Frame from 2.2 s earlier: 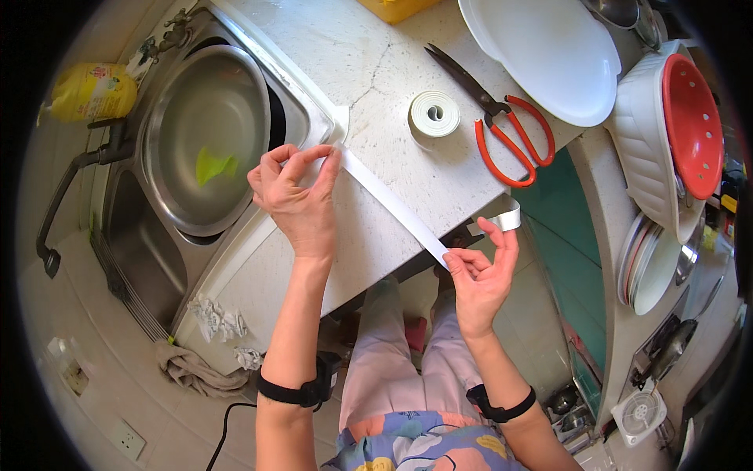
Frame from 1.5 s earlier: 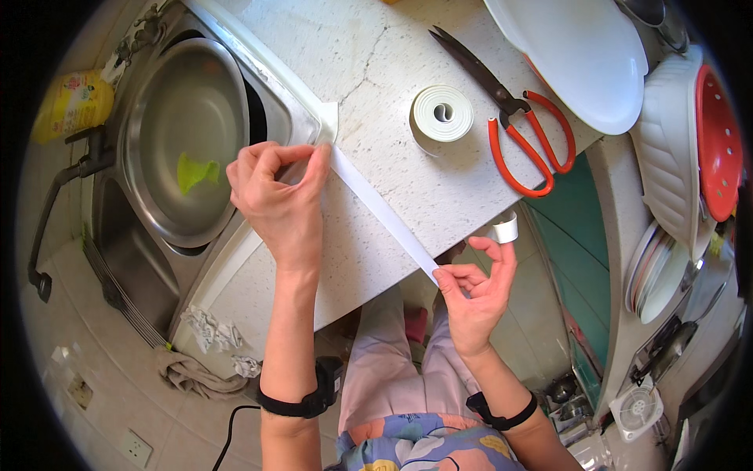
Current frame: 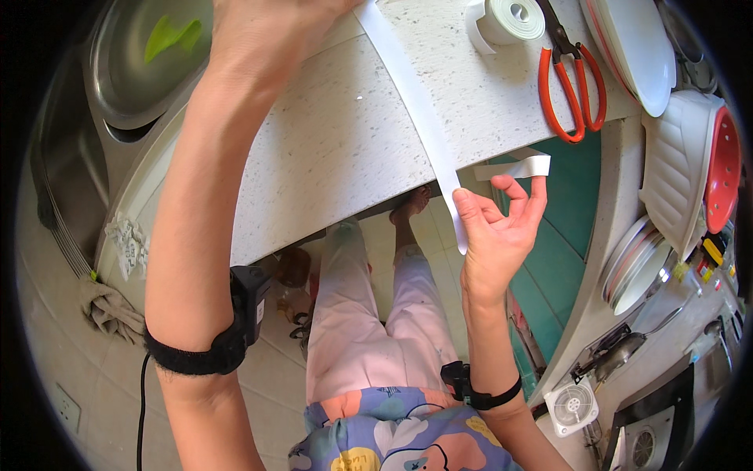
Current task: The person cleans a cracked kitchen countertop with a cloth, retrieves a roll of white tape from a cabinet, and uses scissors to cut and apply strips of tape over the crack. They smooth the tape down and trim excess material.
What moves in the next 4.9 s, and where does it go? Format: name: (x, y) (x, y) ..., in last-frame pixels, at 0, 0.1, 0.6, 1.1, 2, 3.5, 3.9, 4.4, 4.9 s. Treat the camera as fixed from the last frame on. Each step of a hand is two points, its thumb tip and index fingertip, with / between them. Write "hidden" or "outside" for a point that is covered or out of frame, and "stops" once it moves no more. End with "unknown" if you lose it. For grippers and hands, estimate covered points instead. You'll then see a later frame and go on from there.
long white tape strip: (421, 112) (420, 108) (430, 113) (435, 131) (429, 125) (457, 207) (449, 180) (435, 149) (435, 149)
curled white tape backing strip: (535, 165) (534, 164) (523, 162) (514, 157) (513, 163) (504, 203) (506, 188) (534, 244) (661, 271)
left hand: outside outside (341, 4)/outside (372, 137)/(401, 83) (362, 61)/(367, 13) (417, 152)/(432, 139) (363, 159)/(424, 135) (421, 278)/(434, 264) (461, 265)/(474, 253)
right hand: (459, 193)/(532, 165) (456, 191)/(529, 164) (445, 189)/(513, 161) (443, 185)/(503, 154) (442, 197)/(502, 161) (477, 238)/(509, 179) (467, 217)/(503, 167) (490, 278)/(527, 240) (581, 281)/(651, 257)

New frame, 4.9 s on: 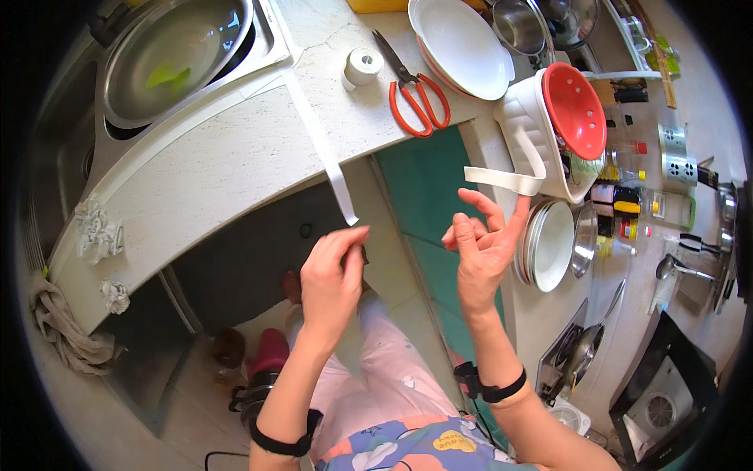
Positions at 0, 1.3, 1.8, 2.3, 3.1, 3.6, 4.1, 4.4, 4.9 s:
curled white tape backing strip: (528, 185) (422, 260) (470, 194) (434, 124) (378, 106) (380, 118) (389, 137) (429, 104) (449, 131)
red-handled scissors: (409, 85) (439, 268) (469, 246) (457, 179) (414, 149) (409, 152) (422, 182) (452, 154) (435, 166)
left hand: (357, 244)/(364, 229) (442, 347)/(442, 345) (378, 281)/(374, 265) (335, 178)/(336, 178) (340, 186)/(343, 188) (338, 183)/(343, 191) (356, 217)/(351, 218) (312, 206)/(325, 186) (291, 225)/(304, 201)
right hand: (459, 221)/(518, 186) (445, 285)/(431, 252) (475, 272)/(469, 193) (480, 194)/(437, 120) (427, 154)/(383, 105) (416, 163)/(386, 115) (438, 188)/(393, 132) (457, 173)/(436, 105) (438, 185)/(451, 134)

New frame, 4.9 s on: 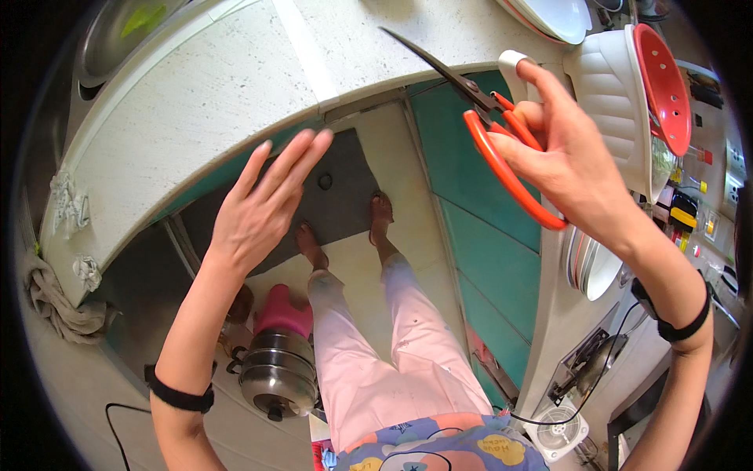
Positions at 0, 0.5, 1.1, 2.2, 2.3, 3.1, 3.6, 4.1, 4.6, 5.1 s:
short white tape piece: hidden (317, 206) (378, 241) (323, 141) (326, 139) (315, 117) (311, 135) (295, 107) (311, 110) (307, 105)
curled white tape backing strip: (512, 62) (474, 140) (431, 221) (378, 129) (382, 125) (363, 121) (353, 157) (339, 109) (353, 128) (328, 126)
red-handled scissors: (488, 111) (435, 26) (431, 22) stops
left hand: (281, 183)/(298, 151) (312, 207)/(311, 197) (367, 254)/(365, 222) (287, 98)/(283, 92) (287, 93)/(281, 88) (276, 73)/(271, 59) (232, 127)/(266, 104) (223, 126)/(282, 111) (251, 136)/(276, 102) (275, 103)/(282, 82)
right hand: (492, 140)/(512, 69) (444, 55)/outside (378, 263)/(428, 218) (309, 138)/(366, 128) (312, 131)/(370, 126) (303, 117)/(353, 121) (293, 163)/(366, 149) (290, 110)/(328, 109) (305, 118)/(340, 122) (296, 133)/(315, 124)

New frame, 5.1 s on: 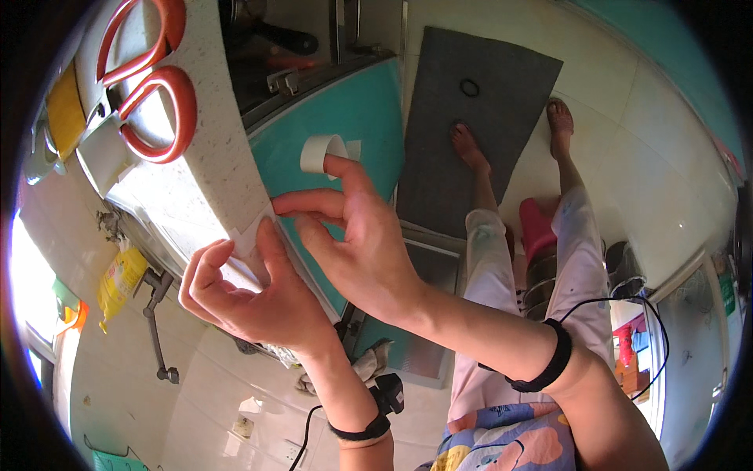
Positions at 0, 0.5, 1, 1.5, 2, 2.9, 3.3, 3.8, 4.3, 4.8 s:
curled white tape backing strip: (321, 154) (282, 154) (284, 161) (285, 168) (334, 150) (447, 138) (412, 148) (320, 292) (102, 219) (111, 205)
left hand: (261, 226)/(227, 245) (262, 224)/(223, 244) (261, 221)/(224, 244) (234, 240)/(218, 240) (249, 251)/(231, 216) (196, 220)/(167, 203) (194, 209)/(168, 191) (211, 223)/(183, 209) (186, 208)/(161, 185) (187, 223)/(155, 214)
right hand: (301, 217)/(315, 166) (275, 203)/(277, 164) (268, 204)/(263, 180) (272, 198)/(278, 174) (288, 188)/(325, 149) (418, 180)/(438, 133) (399, 225)/(412, 144) (380, 323)/(325, 260) (154, 195)/(106, 236) (157, 189)/(123, 216)

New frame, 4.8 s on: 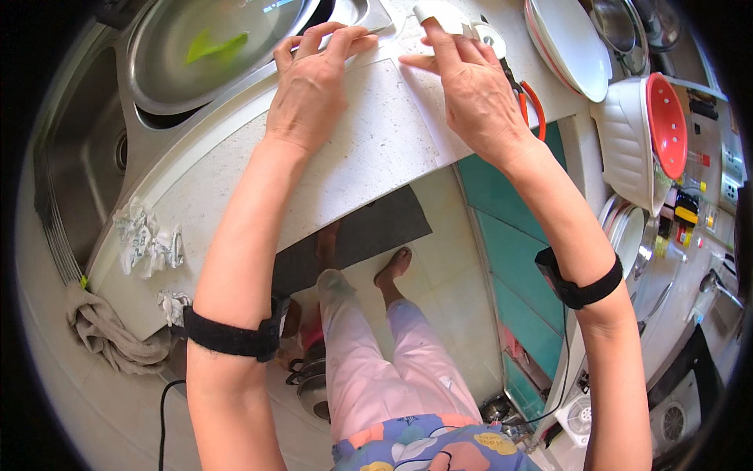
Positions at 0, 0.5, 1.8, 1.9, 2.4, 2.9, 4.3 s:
curled white tape backing strip: (429, 13) (411, 20) (604, 197) (588, 203) (508, 183) hidden (394, 161)
left hand: (336, 60)/(365, 31) (341, 64)/(371, 24) (378, 139)/(413, 116) (381, 151)/(417, 128) (419, 149)/(418, 125) (413, 132)/(414, 109) (369, 110)/(382, 101)
right hand: (431, 69)/(417, 23) (426, 79)/(410, 41) (548, 217)/(603, 185) (538, 225)/(587, 194) (469, 203)/(502, 177) (430, 157)/(429, 156) (395, 160)/(371, 145)

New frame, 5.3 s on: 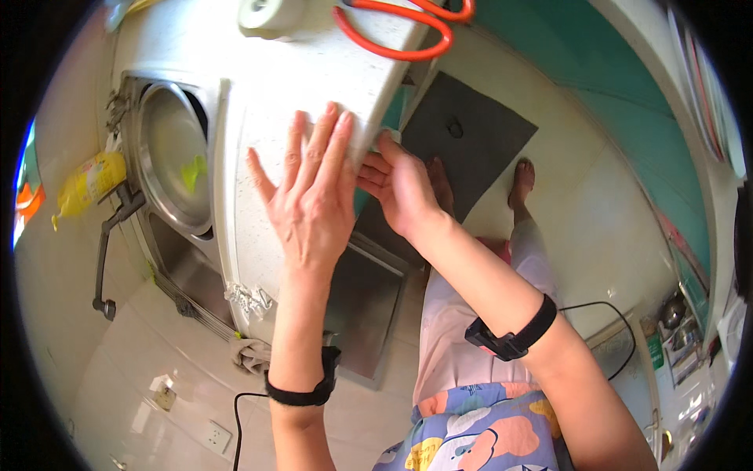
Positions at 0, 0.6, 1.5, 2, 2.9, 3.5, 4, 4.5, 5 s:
curled white tape backing strip: hidden hidden (571, 173) outside outside (559, 94) (608, 109) (653, 248) hidden
roll of white tape: (269, 13) (269, 13) (269, 13) (269, 13) (250, 6) outside stops
left hand: (340, 158)/(345, 116) (284, 106)/(254, 75) (279, 110)/(262, 73) (304, 128)/(282, 86) (267, 111)/(253, 74) (342, 115)/(306, 101) (350, 110)/(311, 100) (383, 149)/(328, 110) (541, 380)/(545, 352)
right hand: (383, 130)/(360, 136) (442, 155)/(434, 157) (549, 259)/(558, 168) (328, 19)/(218, 2) outside/(185, 9) (545, 177)/(546, 87) (581, 201)/(601, 112) (701, 284)/(661, 242) unknown

